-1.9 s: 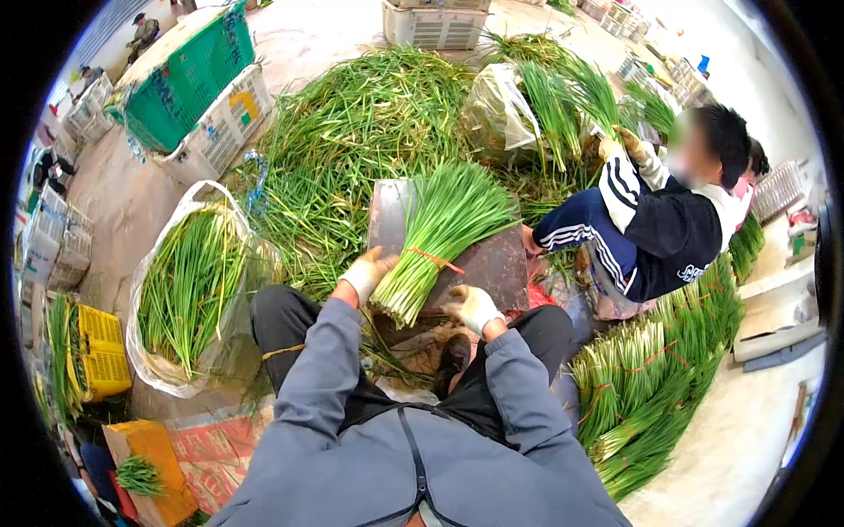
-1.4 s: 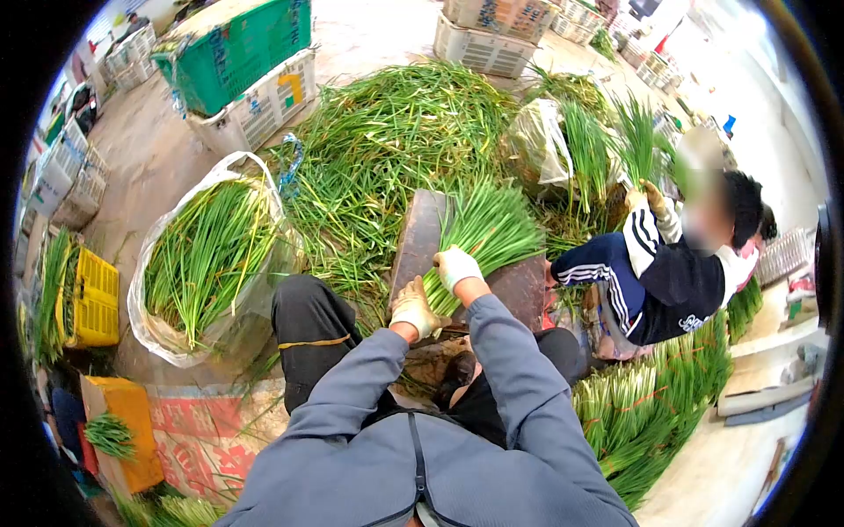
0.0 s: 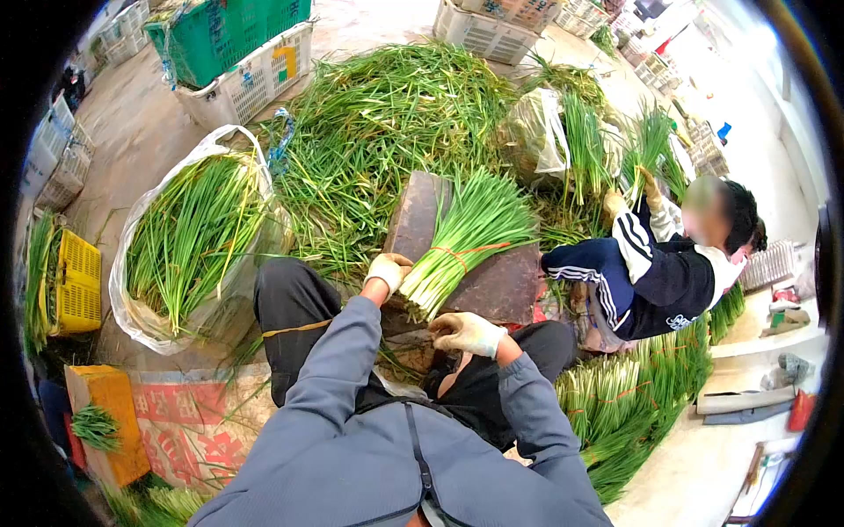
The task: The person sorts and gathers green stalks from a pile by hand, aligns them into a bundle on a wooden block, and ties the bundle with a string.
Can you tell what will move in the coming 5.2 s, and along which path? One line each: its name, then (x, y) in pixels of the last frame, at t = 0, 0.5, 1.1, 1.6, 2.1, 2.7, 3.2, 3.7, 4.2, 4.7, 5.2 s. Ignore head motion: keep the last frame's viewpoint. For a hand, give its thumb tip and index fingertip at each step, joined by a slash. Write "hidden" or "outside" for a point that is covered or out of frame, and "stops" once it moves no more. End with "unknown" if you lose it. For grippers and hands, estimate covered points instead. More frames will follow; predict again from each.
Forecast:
bundle of green stalks tied with red string: (460, 246) (460, 246) (466, 245) (466, 247) (466, 247) (465, 247) (445, 240) (447, 242) (437, 237) (428, 232) (429, 230)
left hand: (411, 269)/(412, 267) (383, 259)/(380, 249) (331, 204)/(327, 191) (391, 250)/(398, 219) (364, 221)/(335, 187) (442, 287)/(422, 233) (426, 283)/(429, 268) (426, 281)/(415, 262) (423, 291)/(390, 248) (417, 286)/(384, 246) (413, 283)/(389, 252)
right hand: (440, 343)/(431, 326) (435, 335)/(430, 328) (408, 288)/(407, 276) (448, 316)/(445, 307) (461, 313)/(462, 309) (418, 334)/(415, 330) (431, 340)/(436, 334) (422, 328)/(417, 329) (412, 326)/(408, 325) (411, 316)/(407, 315) (410, 318)/(405, 323)

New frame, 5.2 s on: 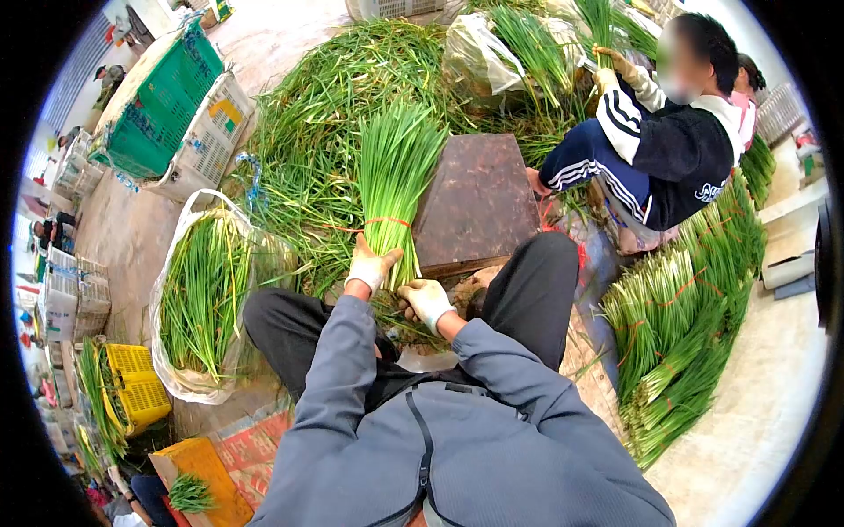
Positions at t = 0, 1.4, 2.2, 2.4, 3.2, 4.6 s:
bundle of green stalks tied with red string: (393, 196) (391, 198) (394, 188) (431, 190) (446, 211) (623, 460)
left hand: (396, 253)/(365, 233) (398, 261)/(358, 229) (401, 260)/(365, 228) (400, 262)/(380, 220) (409, 242)/(392, 224) (581, 345)/(616, 303)
right hand: (399, 288)/(398, 295) (407, 265)/(422, 254) (401, 268)/(408, 246) (397, 273)/(410, 250) (414, 195)/(416, 215) (616, 455)/(619, 448)

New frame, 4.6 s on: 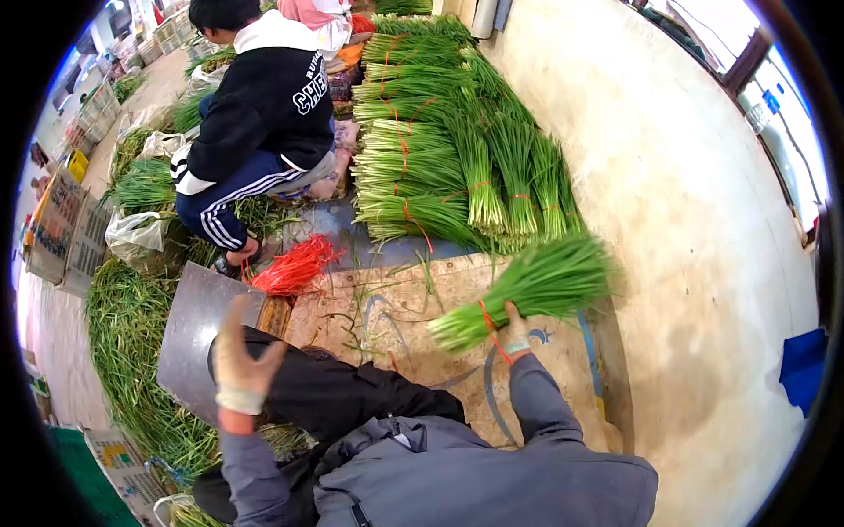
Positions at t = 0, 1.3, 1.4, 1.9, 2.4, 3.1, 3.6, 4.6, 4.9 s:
bundle of green stalks tied with red string: (521, 295) (487, 67) hidden hidden hidden hidden hidden hidden hidden
left hand: (263, 344)/(230, 301) (149, 409)/(120, 401) (163, 446)/(136, 442) outside outside outside outside (273, 483)/(269, 482) (183, 522)/(182, 524)
right hand: (510, 300)/(511, 289) (441, 113)/(456, 95) (389, 207)/(395, 188) (151, 382)/(147, 382) (183, 466)/(178, 467) (193, 469)/(190, 467) (211, 444)/(208, 442) (211, 422)/(208, 419) (177, 503)/(159, 501)

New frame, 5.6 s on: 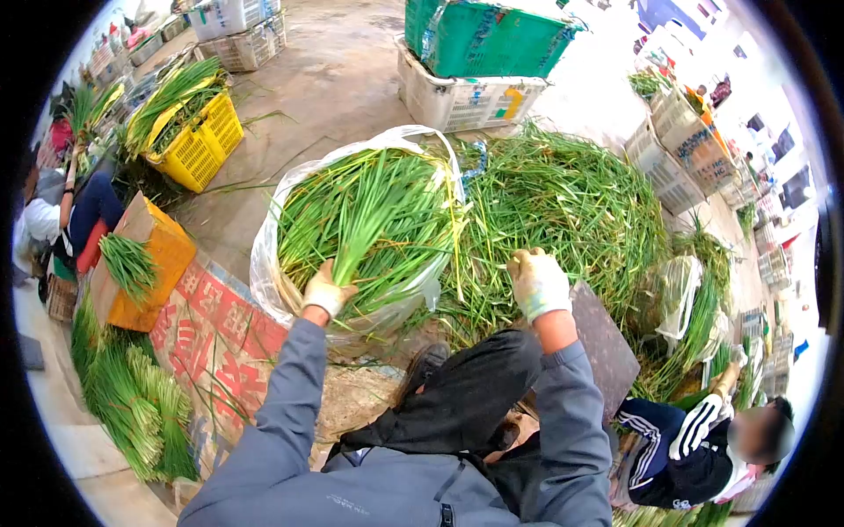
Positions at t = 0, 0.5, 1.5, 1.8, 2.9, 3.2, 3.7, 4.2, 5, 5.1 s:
loose bunch of green stalks: (363, 227) (333, 215) (493, 273) (477, 288) (381, 244) (388, 238) (406, 237) (615, 308) (575, 331) (572, 321)
left hand: (355, 290)/(329, 261) (318, 264)/(300, 235) (309, 274)/(288, 238) (300, 259)/(287, 229) (339, 271)/(347, 273) (351, 277)/(348, 276) (363, 279)/(339, 242) (357, 285)/(341, 246) (563, 307)/(562, 297) (562, 302)/(564, 297)
right hand: (515, 267)/(515, 258) (427, 261)/(423, 253) (510, 279)/(519, 268) (492, 278)/(496, 256) (359, 269)/(372, 274) (363, 279)/(369, 278) (404, 280)/(401, 282) (592, 391)/(591, 377) (543, 423)/(572, 408) (539, 425)/(568, 408)

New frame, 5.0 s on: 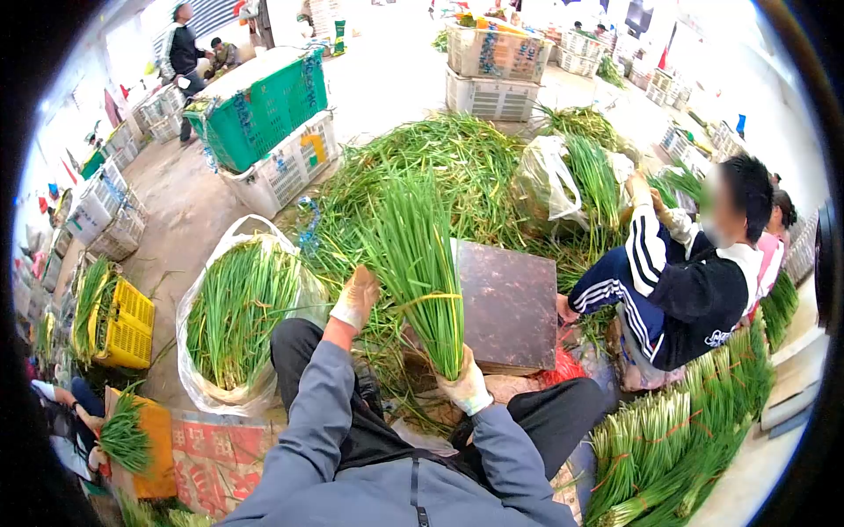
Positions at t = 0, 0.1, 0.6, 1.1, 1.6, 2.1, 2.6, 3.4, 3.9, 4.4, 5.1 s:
loose bunch of green stalks: (422, 279) (410, 274) (380, 287) (357, 280) (330, 303) (428, 285) (509, 284) (473, 285) (456, 290) (465, 272) (504, 236)
left hand: (357, 270)/(373, 263) (349, 267)/(374, 262) (392, 284)/(392, 265) (378, 292)/(383, 278) (288, 257)/(294, 253) (433, 316)/(435, 297) (433, 345)/(431, 333) (422, 393)/(422, 365) (422, 371)/(415, 350) (376, 314)/(377, 299) (433, 338)/(446, 331)
right hand: (438, 372)/(456, 342) (432, 377)/(447, 345) (418, 389)/(431, 350) (402, 345)/(407, 334) (497, 342)/(494, 342) (386, 333)/(416, 274) (506, 241)/(483, 253) (484, 232)/(479, 239) (466, 279)/(470, 266) (466, 241)/(459, 236) (511, 148)/(496, 185)

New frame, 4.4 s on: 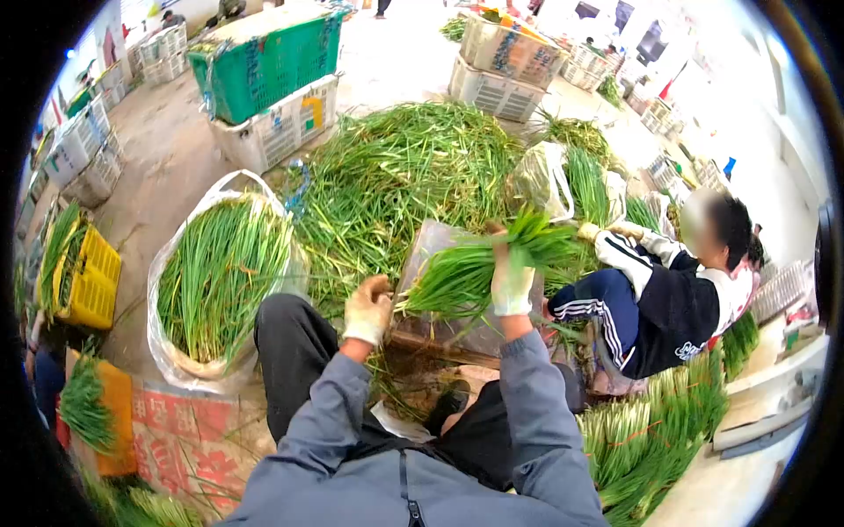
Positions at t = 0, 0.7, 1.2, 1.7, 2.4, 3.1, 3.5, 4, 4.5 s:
loose bunch of green stalks: (491, 263) (551, 237) (574, 261) (591, 245) (554, 235) (398, 225) (300, 221) (283, 216) (252, 233)
left hand: (383, 294)/(384, 278) (442, 325)/(452, 319) (424, 314)/(419, 284) (392, 316)/(394, 313) (404, 295)/(404, 286) (416, 250)/(416, 228) (298, 196)/(307, 192) (282, 207)/(291, 202) (235, 214)/(249, 211)
right hand: (498, 233)/(489, 227) (616, 170)/(591, 196) (652, 178)/(627, 196) (679, 172)/(658, 187) (617, 167)/(605, 185) (403, 236)/(436, 173) (393, 331)/(398, 333) (381, 310)/(385, 299) (391, 383)/(392, 372)

